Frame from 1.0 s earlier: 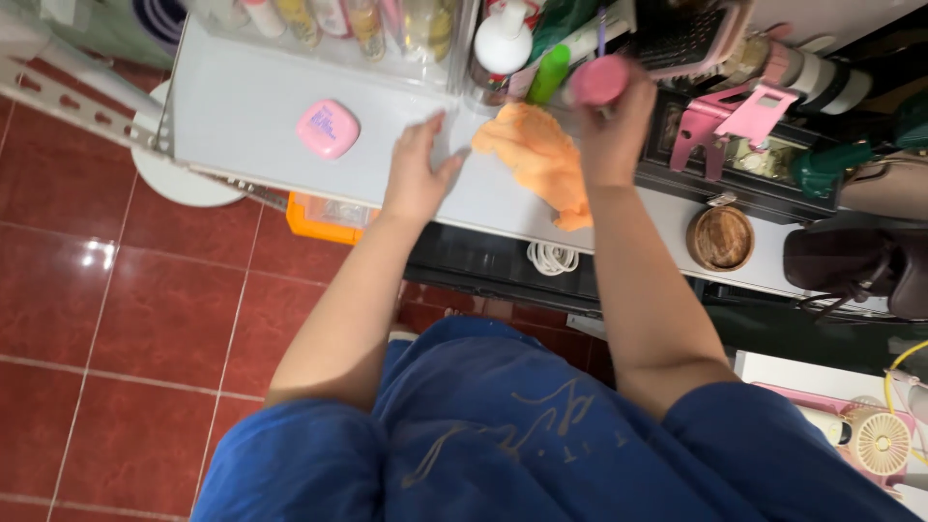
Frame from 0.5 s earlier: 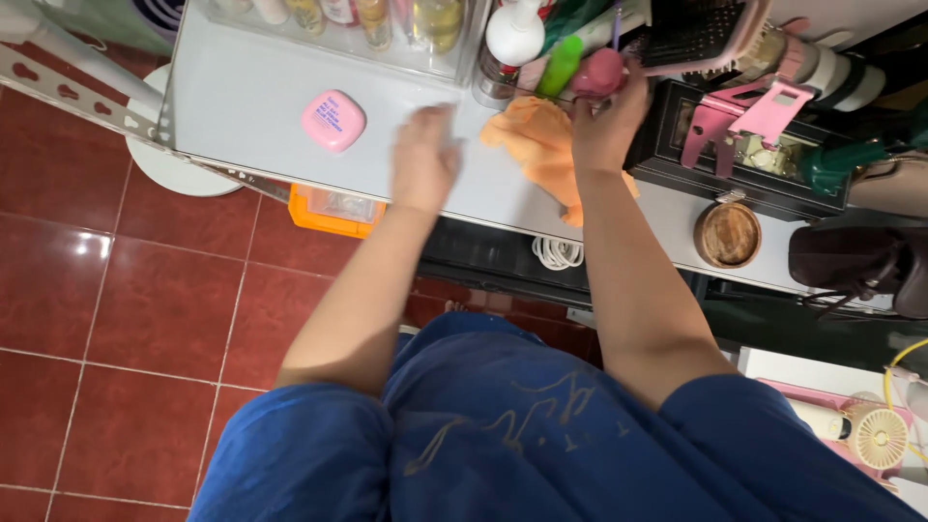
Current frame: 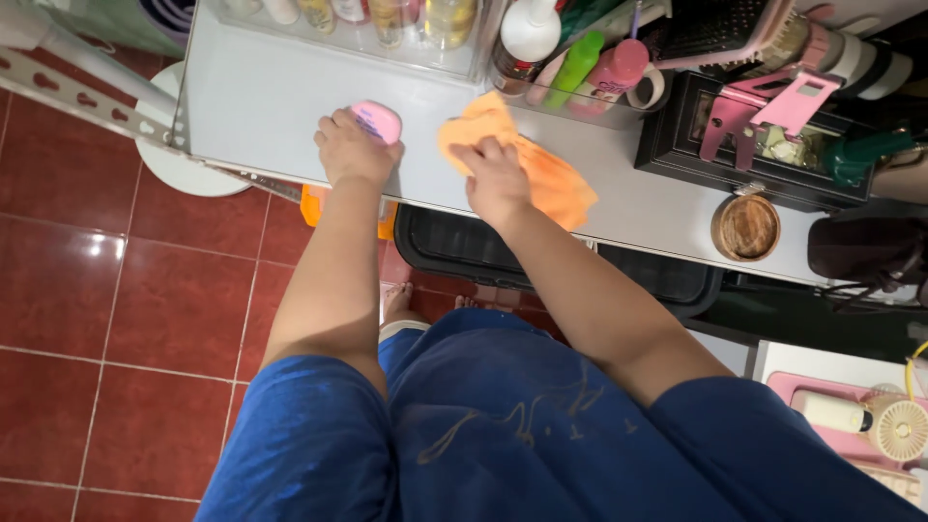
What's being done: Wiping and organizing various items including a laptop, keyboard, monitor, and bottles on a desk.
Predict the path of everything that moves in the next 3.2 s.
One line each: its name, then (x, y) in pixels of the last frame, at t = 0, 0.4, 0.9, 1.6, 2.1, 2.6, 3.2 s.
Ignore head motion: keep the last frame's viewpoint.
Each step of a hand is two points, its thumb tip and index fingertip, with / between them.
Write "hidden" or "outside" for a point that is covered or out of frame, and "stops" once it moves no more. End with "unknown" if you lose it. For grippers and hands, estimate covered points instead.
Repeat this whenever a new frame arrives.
pink compact case: (373, 125) (515, 118) (586, 58) (594, 59) stops
orange cloth: (525, 165) (551, 160) (551, 160) (551, 160) (601, 119) (524, 73) (257, 39)
left hand: (399, 148)/(340, 110) (527, 150)/(498, 81) (522, 147)/(523, 112) (499, 144)/(502, 112) (471, 116)/(481, 89) (414, 112)/(425, 90) (282, 123)/(293, 106)
right hand: (475, 182)/(458, 147) (532, 118)/(534, 91) (599, 70)/(599, 33) (586, 93)/(585, 61) (557, 117)/(574, 98) (509, 126)/(530, 100) (317, 112)/(302, 70)

